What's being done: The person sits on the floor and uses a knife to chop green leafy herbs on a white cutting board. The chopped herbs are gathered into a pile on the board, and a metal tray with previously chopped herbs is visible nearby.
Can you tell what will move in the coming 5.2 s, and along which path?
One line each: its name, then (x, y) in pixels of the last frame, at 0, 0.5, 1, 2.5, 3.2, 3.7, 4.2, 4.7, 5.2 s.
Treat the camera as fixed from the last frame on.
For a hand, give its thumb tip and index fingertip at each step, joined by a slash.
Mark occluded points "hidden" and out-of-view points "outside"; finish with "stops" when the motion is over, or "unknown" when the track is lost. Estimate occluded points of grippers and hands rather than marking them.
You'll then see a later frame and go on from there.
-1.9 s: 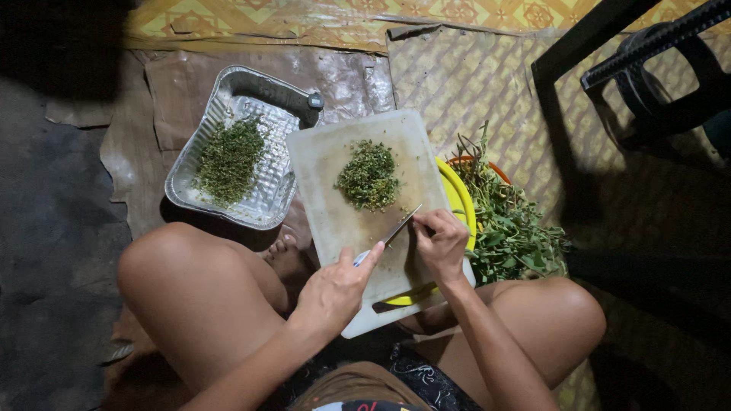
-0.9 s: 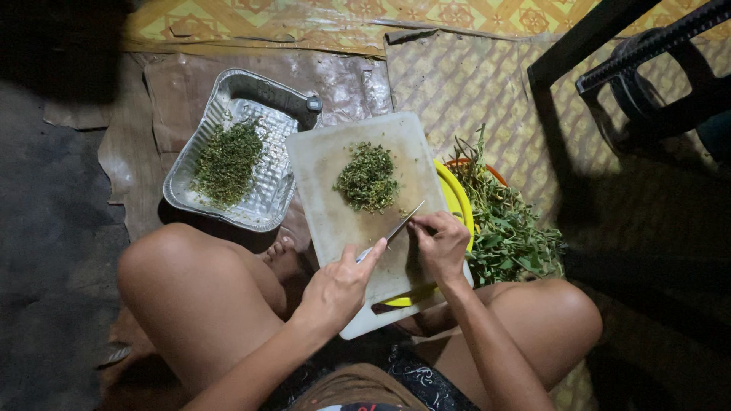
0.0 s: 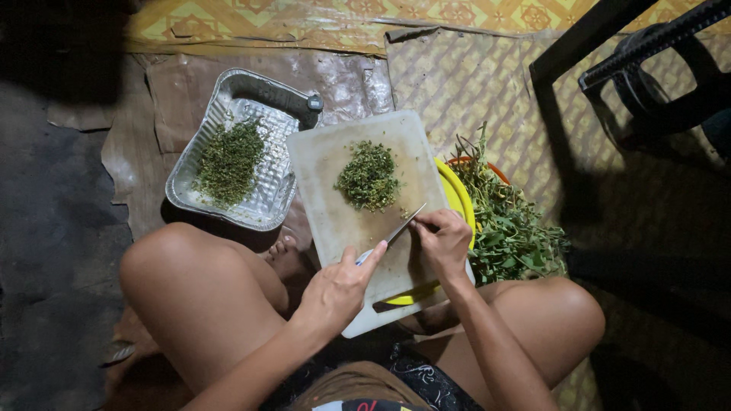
left hand: (353, 279)/(380, 241) (361, 274)/(385, 239) (355, 283)/(380, 248) (357, 280)/(383, 243) (361, 278)/(389, 242) (364, 270)/(391, 234) (359, 285)/(385, 248) (357, 286)/(385, 248) (367, 274)/(393, 239)

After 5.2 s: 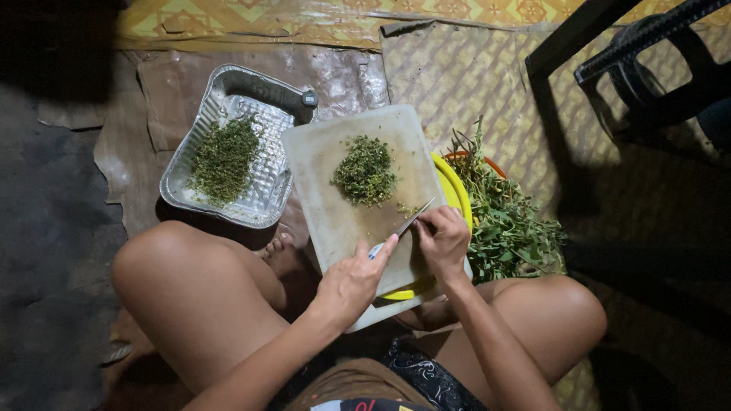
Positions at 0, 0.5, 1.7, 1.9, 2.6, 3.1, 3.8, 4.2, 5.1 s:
small knife with white and blue handle: (399, 232) (365, 213) (375, 230) (376, 233) (377, 228) stops
small bunch of green herb stems: (417, 218) (414, 220) (402, 209) stops
left hand: (366, 269)/(391, 234) (340, 250)/(359, 214) (347, 268)/(366, 233) (343, 272)/(367, 235) (344, 271)/(369, 233) (348, 275)/(372, 235) (347, 276)/(371, 238) (349, 269)/(374, 231) (350, 271)/(374, 232)
right hand: (416, 220)/(421, 216) (415, 220)/(422, 219) (406, 214)/(407, 207) stops

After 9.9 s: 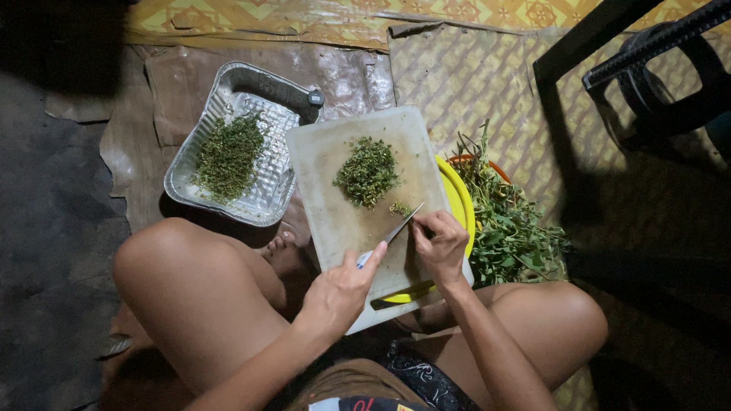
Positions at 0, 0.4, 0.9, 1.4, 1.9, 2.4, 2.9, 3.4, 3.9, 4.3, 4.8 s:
small knife with white and blue handle: (388, 239) (386, 240) (393, 237) (388, 245) (396, 232) (371, 223) (377, 238) (383, 229) (378, 237) (380, 234) (384, 233)
left hand: (355, 280)/(381, 243) (350, 283)/(376, 244) (359, 276)/(384, 239) (352, 284)/(379, 247) (360, 271)/(387, 234) (346, 261)/(365, 225) (343, 278)/(369, 241) (350, 270)/(377, 232) (344, 280)/(370, 242) (346, 275)/(372, 238) (351, 271)/(377, 235)

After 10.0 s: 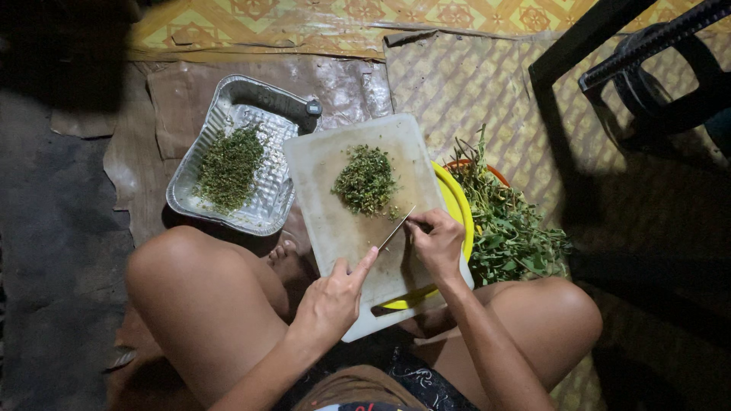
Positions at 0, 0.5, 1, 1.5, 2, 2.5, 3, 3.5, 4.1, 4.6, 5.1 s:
small knife with white and blue handle: (380, 244) (387, 237) (382, 244) (380, 244) (387, 240) (387, 237) (363, 232) (371, 242) (377, 243) (372, 245) (377, 242)
left hand: (352, 284)/(371, 247) (354, 280)/(379, 240) (350, 284)/(374, 246) (348, 285)/(371, 247) (354, 283)/(377, 242) (357, 279)/(380, 239) (341, 271)/(355, 236) (349, 281)/(364, 245) (347, 288)/(368, 247) (343, 289)/(365, 249) (348, 285)/(369, 244)

